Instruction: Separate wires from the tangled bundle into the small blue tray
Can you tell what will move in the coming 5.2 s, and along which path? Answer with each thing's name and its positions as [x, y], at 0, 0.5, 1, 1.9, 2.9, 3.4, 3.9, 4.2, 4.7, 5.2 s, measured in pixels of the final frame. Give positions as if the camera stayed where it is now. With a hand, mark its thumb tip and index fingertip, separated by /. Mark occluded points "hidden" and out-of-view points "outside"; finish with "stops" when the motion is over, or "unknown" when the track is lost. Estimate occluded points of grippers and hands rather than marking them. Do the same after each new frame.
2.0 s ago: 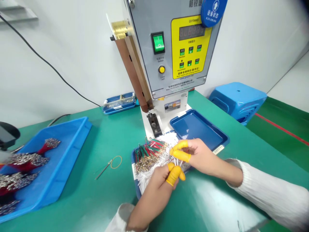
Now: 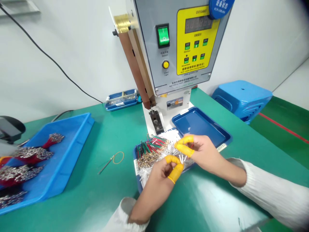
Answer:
small bunch of white-sleeved wires: [180, 155] [174, 152] [173, 152] [171, 151] [171, 151] [172, 151] [173, 153] [173, 153] [175, 153] [176, 153]
left hand: [184, 165]/[182, 169] [184, 165]/[178, 164] [180, 161]/[175, 160] [180, 161]/[174, 159] [177, 163]/[173, 161] [175, 164]/[173, 162] [173, 173]/[173, 167] [174, 171]/[171, 170] [175, 162]/[173, 166] [176, 162]/[176, 175]
right hand: [177, 149]/[177, 150] [175, 152]/[172, 146] [175, 152]/[174, 149] [174, 154]/[174, 151] [172, 157]/[173, 153] [172, 157]/[172, 152] [173, 161]/[172, 156] [172, 161]/[174, 159] [174, 159]/[174, 158] [175, 159]/[176, 160]

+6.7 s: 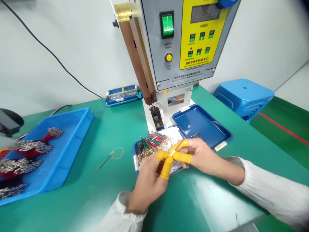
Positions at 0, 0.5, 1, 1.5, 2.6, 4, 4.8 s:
left hand: [170, 163]/[172, 167] [167, 166]/[169, 172] [171, 167]/[169, 176] [171, 163]/[170, 174] [173, 160]/[174, 168] [173, 156]/[175, 168] [172, 155]/[173, 169]
right hand: [172, 158]/[172, 156] [171, 157]/[172, 156] [172, 156]/[174, 158] [172, 156]/[172, 157] [175, 150]/[175, 151] [177, 143]/[178, 148] [173, 151]/[173, 151]

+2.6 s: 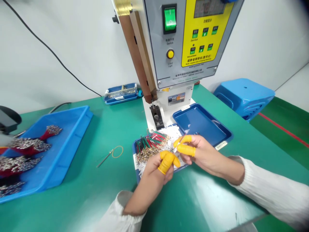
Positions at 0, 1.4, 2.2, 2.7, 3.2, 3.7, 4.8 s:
left hand: [173, 159]/[174, 167] [173, 155]/[174, 167] [172, 154]/[172, 168] [176, 159]/[174, 170] [179, 160]/[178, 174] [179, 161]/[176, 174] [177, 163]/[177, 175]
right hand: [175, 149]/[175, 150] [177, 143]/[177, 147] [173, 150]/[173, 150] [175, 144]/[177, 143] [175, 148]/[177, 153] [177, 145]/[181, 152] [174, 150]/[176, 152]

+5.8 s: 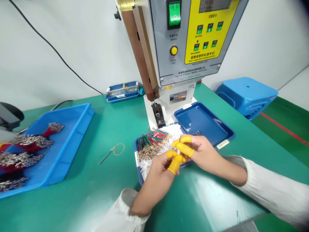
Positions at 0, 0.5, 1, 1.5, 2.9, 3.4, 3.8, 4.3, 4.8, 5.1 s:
left hand: [181, 160]/[179, 172] [175, 168]/[177, 173] [177, 162]/[176, 173] [175, 163]/[175, 173] [175, 164]/[176, 173] [177, 162]/[176, 173] [176, 163]/[176, 173] [177, 163]/[177, 173] [184, 161]/[179, 174] [182, 161]/[179, 175]

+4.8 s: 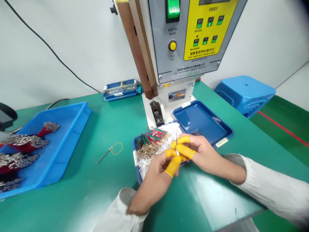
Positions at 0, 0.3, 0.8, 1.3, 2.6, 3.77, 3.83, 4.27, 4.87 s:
small bunch of white-sleeved wires: [177, 149] [177, 148] [176, 148] [175, 148] [175, 146] [174, 146] [174, 146] [174, 145] [202, 121]
left hand: [183, 160]/[178, 173] [181, 160]/[178, 174] [180, 160]/[177, 174] [177, 165]/[176, 174] [175, 170]/[180, 175] [175, 171]/[180, 175] [175, 171]/[180, 175] [175, 171]/[180, 175] [171, 159]/[174, 168]
right hand: [176, 151]/[177, 152] [177, 149]/[177, 151] [175, 149]/[177, 154] [175, 151]/[177, 154] [174, 151]/[175, 154] [174, 150]/[175, 155] [174, 150]/[175, 154] [173, 151]/[175, 154] [207, 125]/[208, 127]

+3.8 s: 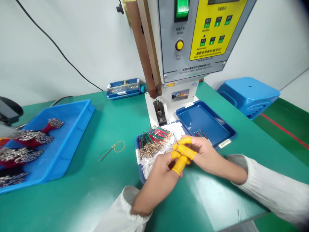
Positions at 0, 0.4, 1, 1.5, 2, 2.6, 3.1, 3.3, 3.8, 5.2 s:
small bunch of white-sleeved wires: [177, 144] [177, 143] [204, 121] hidden hidden hidden hidden hidden hidden hidden
thin bare-ended wire: hidden hidden hidden hidden [176, 145] [171, 152] [173, 151] [171, 153] [172, 157] [183, 153]
left hand: [177, 169]/[182, 174] [178, 170]/[182, 174] [174, 157]/[177, 166] [169, 150]/[171, 149] [167, 150]/[169, 152] [172, 147]/[169, 147] [174, 144]/[169, 144] [174, 145]/[165, 139] [172, 143]/[163, 137] [184, 152]/[181, 158]
right hand: [178, 149]/[178, 153] [177, 149]/[178, 153] [210, 125]/[211, 127] [193, 132]/[201, 138] [186, 138]/[190, 144] [173, 161]/[174, 157] [177, 155]/[174, 155] [174, 163]/[177, 155] [183, 168]/[179, 166] [184, 151]/[195, 169]

